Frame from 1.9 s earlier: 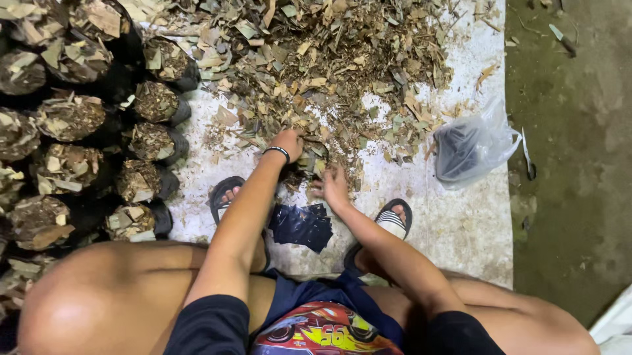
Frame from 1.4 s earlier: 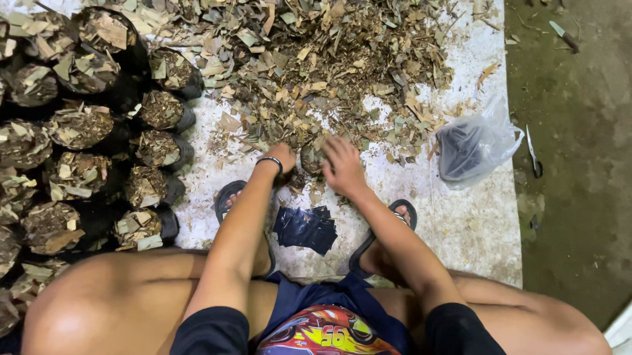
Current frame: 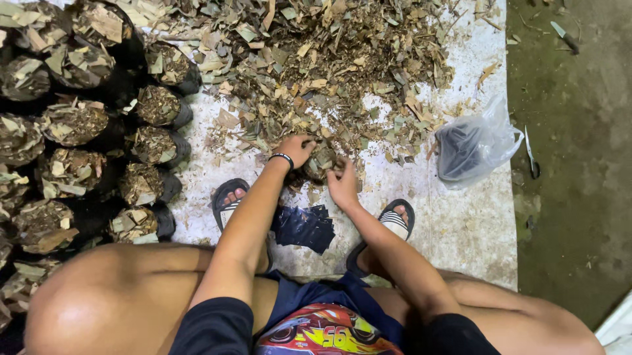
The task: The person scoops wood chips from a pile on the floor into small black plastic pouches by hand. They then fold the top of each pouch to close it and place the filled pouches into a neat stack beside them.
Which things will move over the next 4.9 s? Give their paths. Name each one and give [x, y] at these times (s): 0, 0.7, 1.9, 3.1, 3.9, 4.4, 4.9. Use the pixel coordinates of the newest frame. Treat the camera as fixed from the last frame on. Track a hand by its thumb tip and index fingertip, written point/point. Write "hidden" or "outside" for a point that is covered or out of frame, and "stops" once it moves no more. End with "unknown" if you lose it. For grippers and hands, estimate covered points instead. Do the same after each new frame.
small black pouch filled with wood chips: [319, 162] [305, 161] [313, 159] [317, 162] [316, 157] [321, 155] [304, 161]
left hand: [315, 142]/[310, 136] [297, 148]/[295, 143] [306, 143]/[309, 137] [307, 144]/[308, 137] [319, 142]/[321, 137] [317, 143]/[319, 140] [291, 133]/[292, 132]
right hand: [330, 169]/[340, 154] [313, 158]/[306, 141] [321, 155]/[325, 137] [335, 171]/[335, 162] [307, 177]/[323, 149] [303, 173]/[317, 150] [318, 162]/[317, 148]

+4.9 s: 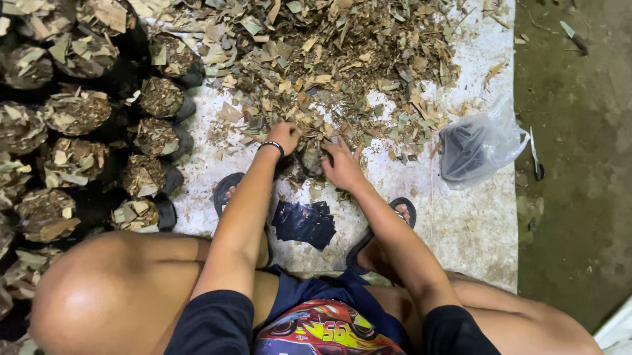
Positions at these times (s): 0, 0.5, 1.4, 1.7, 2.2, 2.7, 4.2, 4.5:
small black pouch filled with wood chips: [312, 160] [309, 158] [315, 158] [316, 159] [318, 154] [277, 102] [122, 307] [125, 307]
left hand: [299, 132]/[300, 131] [301, 140]/[301, 139] [309, 145]/[310, 145] [299, 154]/[304, 127] [320, 174]/[302, 137] [288, 129]/[249, 71] [160, 281]/[116, 300] [163, 281]/[117, 300]
right hand: [326, 162]/[325, 147] [317, 169]/[312, 143] [309, 170]/[313, 147] [337, 161]/[329, 143] [337, 167]/[337, 149] [321, 134]/[321, 128] [286, 157]/[281, 152] [281, 165]/[275, 161]

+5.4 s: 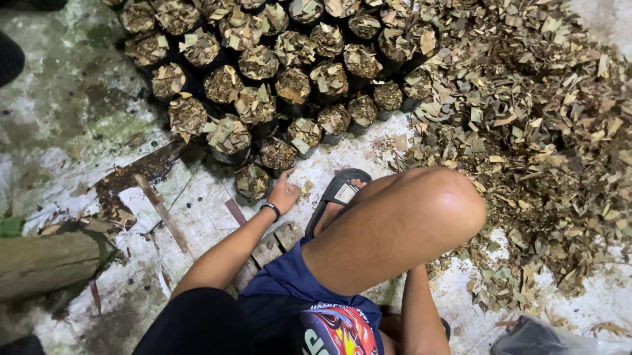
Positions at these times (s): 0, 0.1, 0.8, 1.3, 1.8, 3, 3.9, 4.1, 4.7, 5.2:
stack of flat black plastic pouches: hidden hidden hidden hidden hidden [310, 275] [303, 274] [303, 275] [381, 229] [424, 230]
left hand: [299, 189]/[293, 171] [305, 188]/[301, 172] [341, 151]/[346, 143] [377, 135]/[380, 118] [402, 135]/[402, 131] [380, 204]/[385, 200] [361, 202]/[364, 204] [360, 202]/[363, 202] [417, 222]/[415, 223] [461, 228]/[456, 237]
right hand: [402, 222]/[399, 217] [402, 222]/[399, 217] [396, 229]/[393, 225] [393, 234]/[391, 230] [387, 228]/[386, 224] [330, 271]/[335, 257] [323, 274]/[339, 255] [323, 277]/[334, 259] [413, 233]/[416, 225] [464, 244]/[466, 243]

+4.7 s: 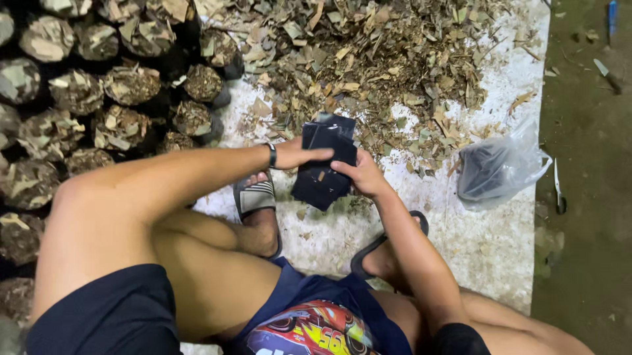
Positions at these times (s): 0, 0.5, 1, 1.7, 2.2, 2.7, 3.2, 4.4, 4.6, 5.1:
stack of flat black plastic pouches: [325, 163] [367, 132] [358, 168] [352, 167] [352, 164] [351, 167] [346, 168] stops
left hand: [327, 154]/[331, 151] [366, 119]/[371, 129] [358, 158]/[360, 153] [353, 159]/[355, 154] [353, 155]/[355, 152] [352, 159]/[354, 156] [349, 160]/[349, 159] [348, 162]/[351, 162] [346, 161]/[349, 162] [345, 164]/[344, 161]
right hand: [332, 165]/[331, 155] [380, 131]/[381, 126] [377, 158]/[374, 158] [374, 160]/[377, 158] [371, 154]/[374, 148] [391, 158]/[392, 158] [389, 163]/[391, 161] [369, 161]/[369, 161] [378, 162]/[379, 164] [417, 167]/[425, 167]

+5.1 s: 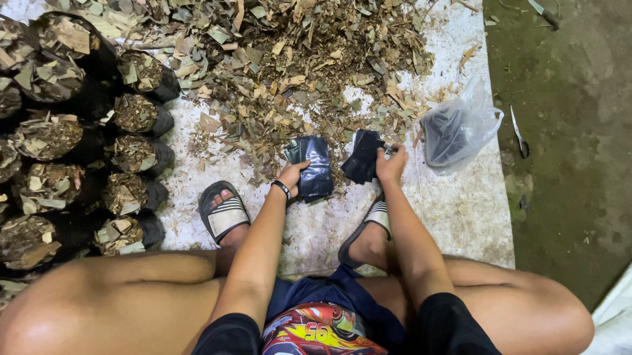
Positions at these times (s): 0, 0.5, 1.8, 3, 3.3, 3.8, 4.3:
stack of flat black plastic pouches: [312, 169] [315, 168] [312, 169] [313, 170] [314, 170] [320, 249] [315, 252]
small bunch of flat black plastic pouches: [362, 157] [370, 152] [366, 156] [372, 148] [372, 148] [365, 155] [364, 149]
left hand: [308, 161]/[308, 158] [312, 161]/[314, 159] [311, 164]/[312, 161] [313, 164]/[314, 161] [312, 165]/[313, 160] [324, 249]/[326, 234] [341, 239]/[343, 231]
right hand: [381, 147]/[389, 145] [332, 152]/[334, 153] [378, 145]/[389, 141] [323, 163]/[324, 160] [341, 156]/[339, 152] [362, 157]/[394, 158] [362, 151]/[377, 149]

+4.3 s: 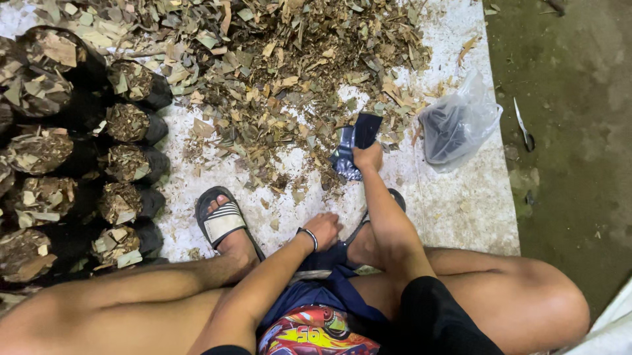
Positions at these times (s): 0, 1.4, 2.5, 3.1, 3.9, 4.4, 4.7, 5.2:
small bunch of flat black plastic pouches: [354, 147] [300, 110] [306, 171] [287, 137] [241, 153] [212, 159] stops
single empty black plastic pouch: hidden hidden hidden hidden [297, 132] [282, 154] [279, 142] [288, 144]
left hand: [335, 238]/[337, 230] [293, 84]/[291, 85] [260, 119]/[251, 113] [281, 138]/[292, 140] [242, 147]/[228, 148] [269, 142]/[267, 138] [278, 138]/[272, 138] [293, 151]/[285, 146]
right hand: [353, 149]/[369, 146] [312, 114]/[310, 104] [315, 170]/[311, 163] [297, 140]/[301, 125] [303, 131]/[306, 129] [290, 144]/[295, 135] [281, 143]/[282, 137] [292, 140]/[288, 139]

